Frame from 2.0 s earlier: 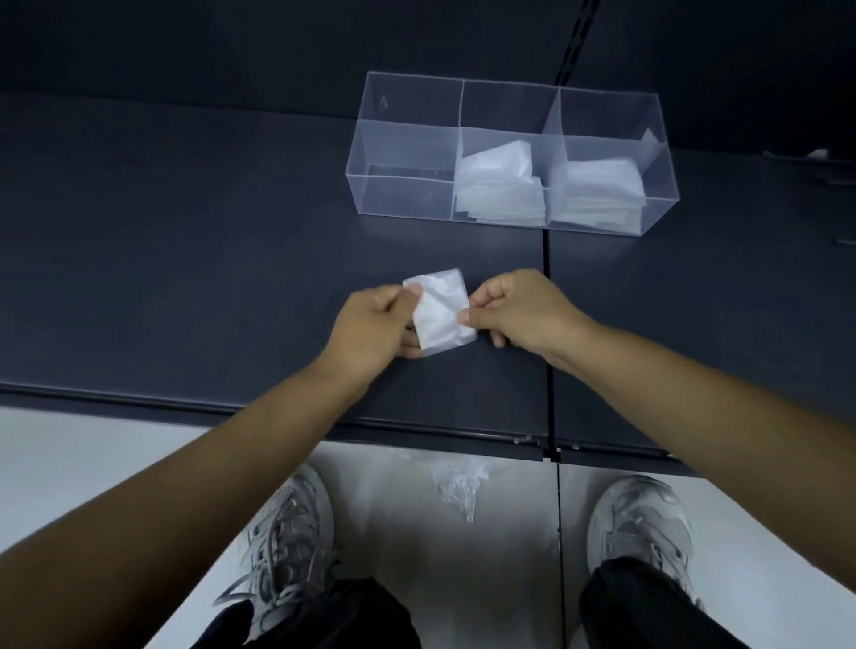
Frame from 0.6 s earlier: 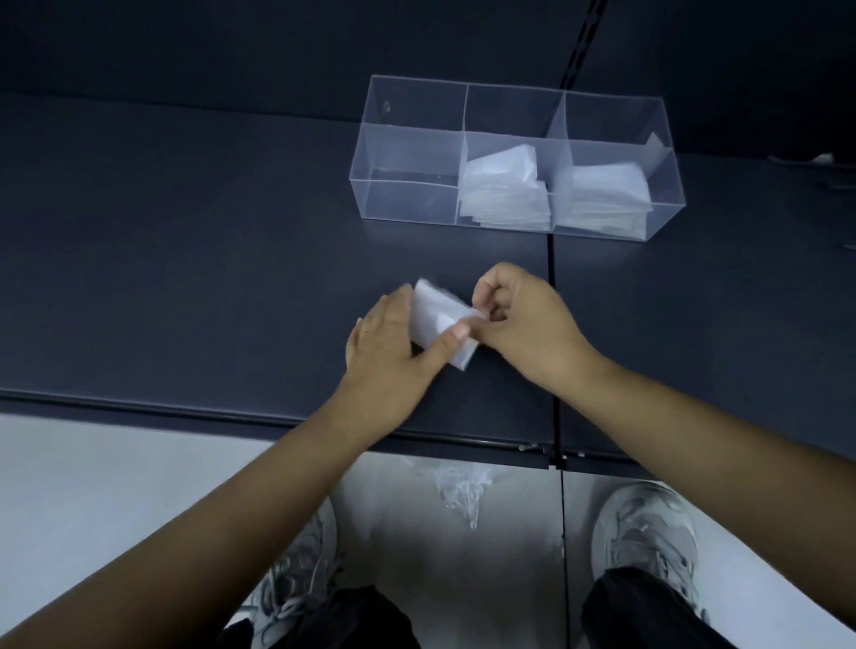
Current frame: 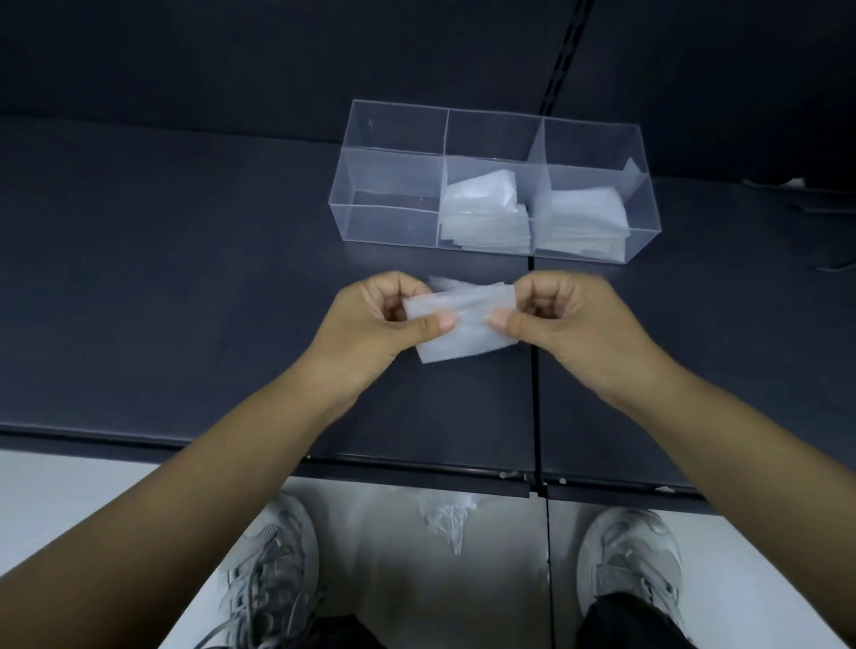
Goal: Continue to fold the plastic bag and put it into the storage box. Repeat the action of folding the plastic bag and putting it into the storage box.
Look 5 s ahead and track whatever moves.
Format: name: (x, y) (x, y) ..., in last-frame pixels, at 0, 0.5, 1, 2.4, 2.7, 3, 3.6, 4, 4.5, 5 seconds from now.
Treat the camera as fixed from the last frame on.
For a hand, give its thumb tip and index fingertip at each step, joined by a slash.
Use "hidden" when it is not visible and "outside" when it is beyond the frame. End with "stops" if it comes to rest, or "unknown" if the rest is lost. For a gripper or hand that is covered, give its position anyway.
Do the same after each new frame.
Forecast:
folded translucent plastic bag: (463, 321) (493, 305) (593, 200) stops
translucent plastic bag with handles: (448, 517) (448, 517) (448, 517) (448, 517) (411, 579) (495, 417) (431, 375) (449, 407) (479, 375) (500, 384)
left hand: (457, 326)/(437, 307) (489, 321)/(475, 313) (452, 365)/(456, 366) (419, 429)/(405, 365) (421, 423)/(412, 368) (440, 437)/(445, 429) (392, 339)/(357, 295) (439, 391)/(424, 286) (386, 334)/(385, 351) (380, 318)/(373, 352)
right hand: (488, 320)/(494, 323) (523, 305)/(529, 308) (621, 202)/(631, 207) (465, 577)/(446, 504) (461, 630)/(438, 578) (511, 370)/(519, 355) (451, 305)/(459, 280) (463, 323)/(456, 336) (588, 261)/(543, 297) (593, 301)/(570, 323)

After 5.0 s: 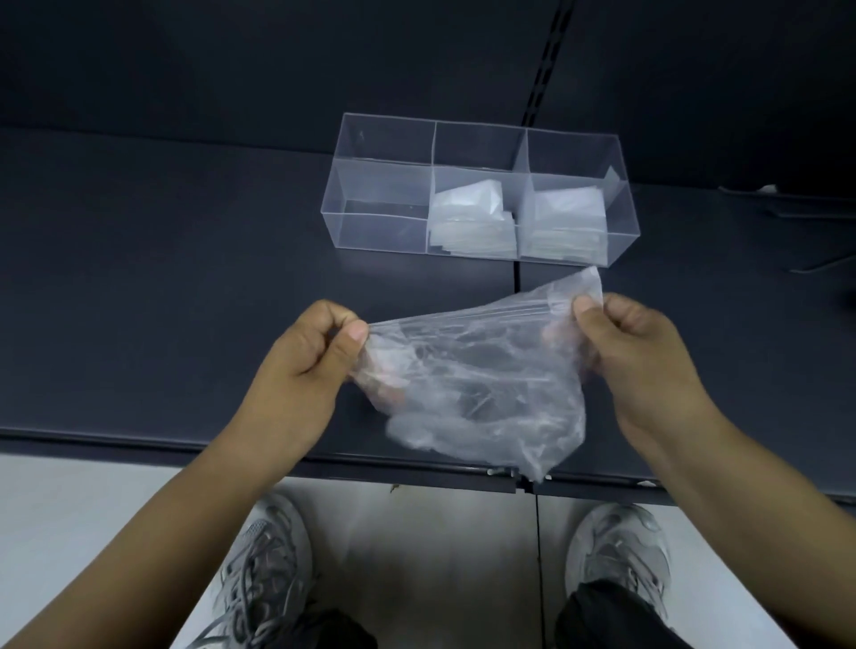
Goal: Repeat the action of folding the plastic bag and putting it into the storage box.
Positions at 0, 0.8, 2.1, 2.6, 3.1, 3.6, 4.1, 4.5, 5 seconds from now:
translucent plastic bag with handles: (484, 381) (402, 380) (402, 359) (403, 352) (417, 339) (456, 366) (459, 367) (437, 382) (458, 369)
left hand: (367, 319)/(361, 352) (338, 292)/(335, 315) (303, 366)/(312, 382) (338, 425)/(348, 443) (305, 413)/(308, 429) (354, 364)/(358, 336) (409, 406)/(384, 340) (402, 330)/(381, 275) (397, 403)/(385, 334)
right hand: (572, 301)/(550, 322) (557, 321)/(554, 318) (450, 445)/(459, 464) (435, 439)/(432, 448) (620, 384)/(623, 399) (566, 366)/(560, 328) (524, 395)/(552, 336) (407, 326)/(414, 274) (597, 322)/(633, 283)

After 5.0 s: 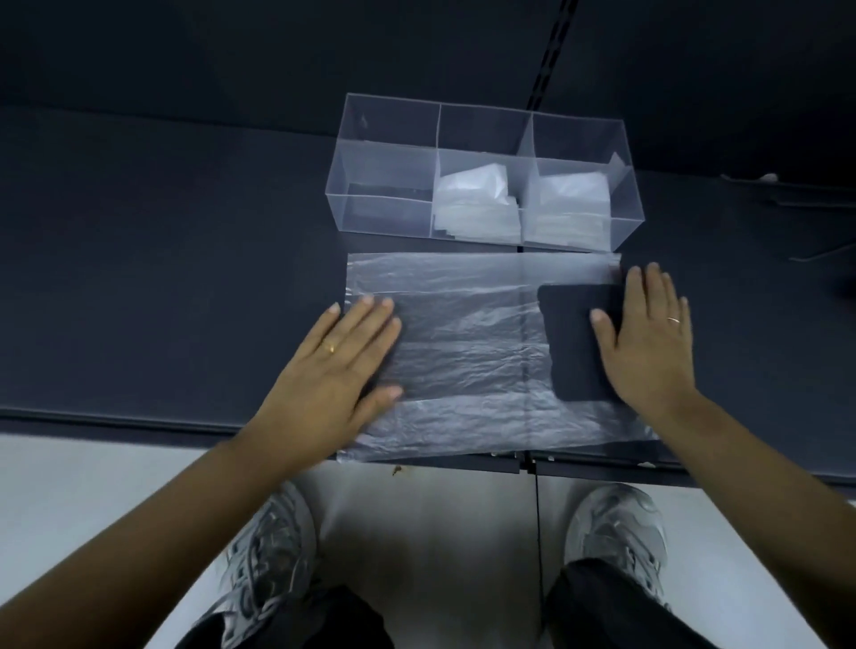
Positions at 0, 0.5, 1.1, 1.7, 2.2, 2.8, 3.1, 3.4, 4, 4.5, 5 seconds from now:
translucent plastic bag with handles: (461, 353) (439, 359) (417, 330) (422, 328) (425, 329) (419, 331) (419, 331) (423, 328) (424, 322) (431, 320) (435, 318)
left hand: (402, 384)/(390, 317) (397, 461)/(399, 457) (321, 297)/(321, 305) (388, 331)/(375, 291) (401, 371)/(366, 304) (405, 404)/(374, 314) (434, 418)/(414, 344) (410, 366)/(412, 356) (311, 326)/(315, 331) (414, 378)/(391, 312) (413, 385)/(385, 325)
right hand: (599, 307)/(635, 268) (447, 458)/(442, 443) (578, 308)/(577, 315) (560, 300)/(578, 305) (386, 336)/(392, 283) (494, 390)/(500, 361) (497, 372)/(499, 382) (502, 367)/(517, 335) (484, 308)/(485, 323) (476, 293)/(489, 312) (462, 347)/(475, 283)

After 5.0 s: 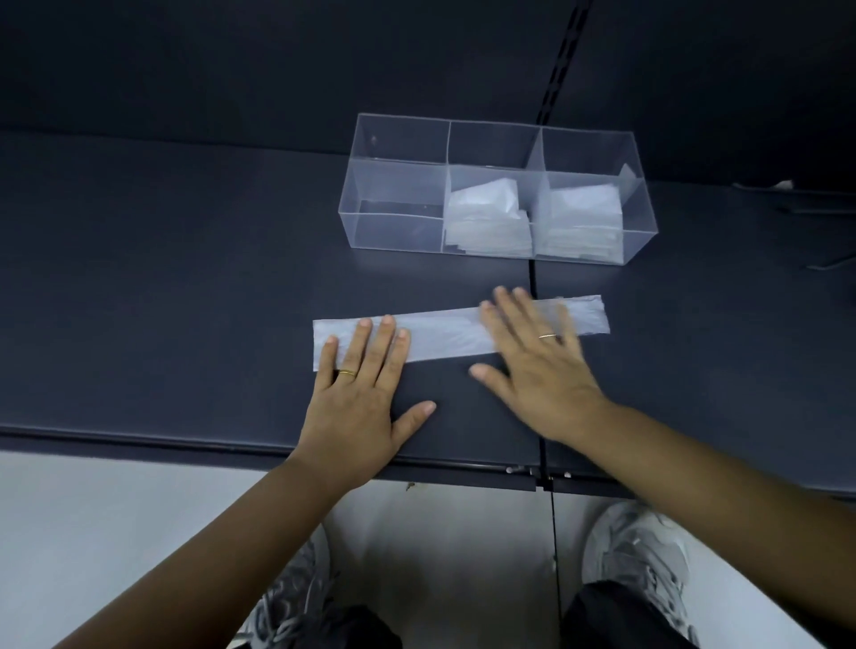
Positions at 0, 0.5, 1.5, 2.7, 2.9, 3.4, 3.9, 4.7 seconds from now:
translucent plastic bag with handles: (448, 333) (449, 331) (481, 360) (448, 357) (441, 349) (452, 348) (440, 345) (445, 342)
left hand: (428, 401)/(398, 341) (426, 402)/(399, 342) (485, 430)/(471, 336) (365, 290)/(373, 279) (514, 440)/(502, 366) (448, 361)/(435, 388) (387, 315)/(386, 300) (452, 374)/(411, 300)
right hand: (476, 362)/(488, 298) (429, 402)/(430, 343) (602, 413)/(597, 392) (498, 378)/(507, 369) (494, 376)/(505, 366) (505, 383)/(486, 329) (461, 349)/(466, 347) (488, 334)/(489, 333)

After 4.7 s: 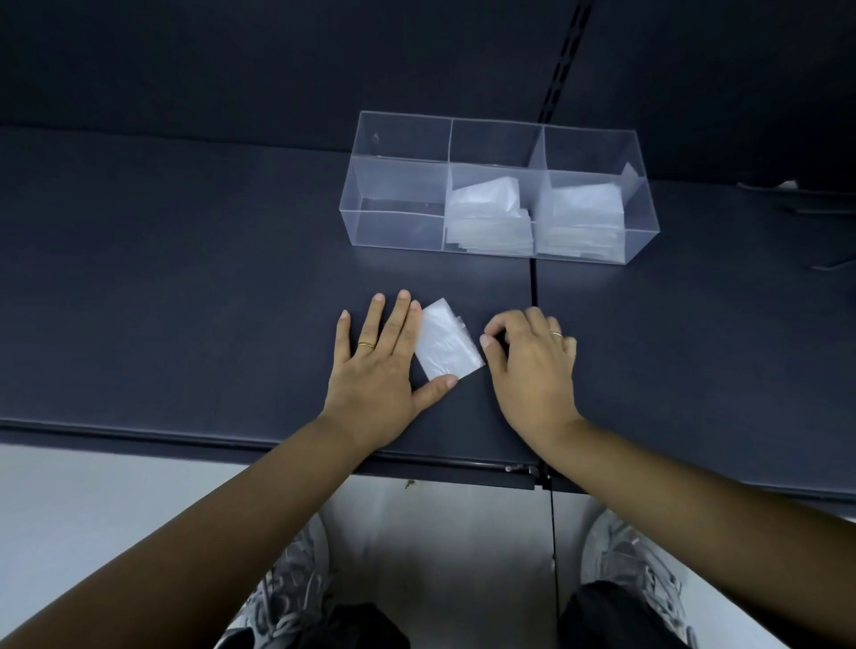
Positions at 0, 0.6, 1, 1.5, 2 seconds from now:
translucent plastic bag with handles: (445, 340) (449, 353) (513, 304) (589, 207) (576, 203)
left hand: (451, 371)/(411, 298) (466, 357)/(405, 281) (484, 297)/(483, 299) (484, 263)/(466, 194) (487, 271)/(469, 195)
right hand: (488, 333)/(490, 332) (459, 352)/(464, 310) (536, 299)/(550, 315) (622, 210)/(637, 203) (559, 207)/(548, 239)

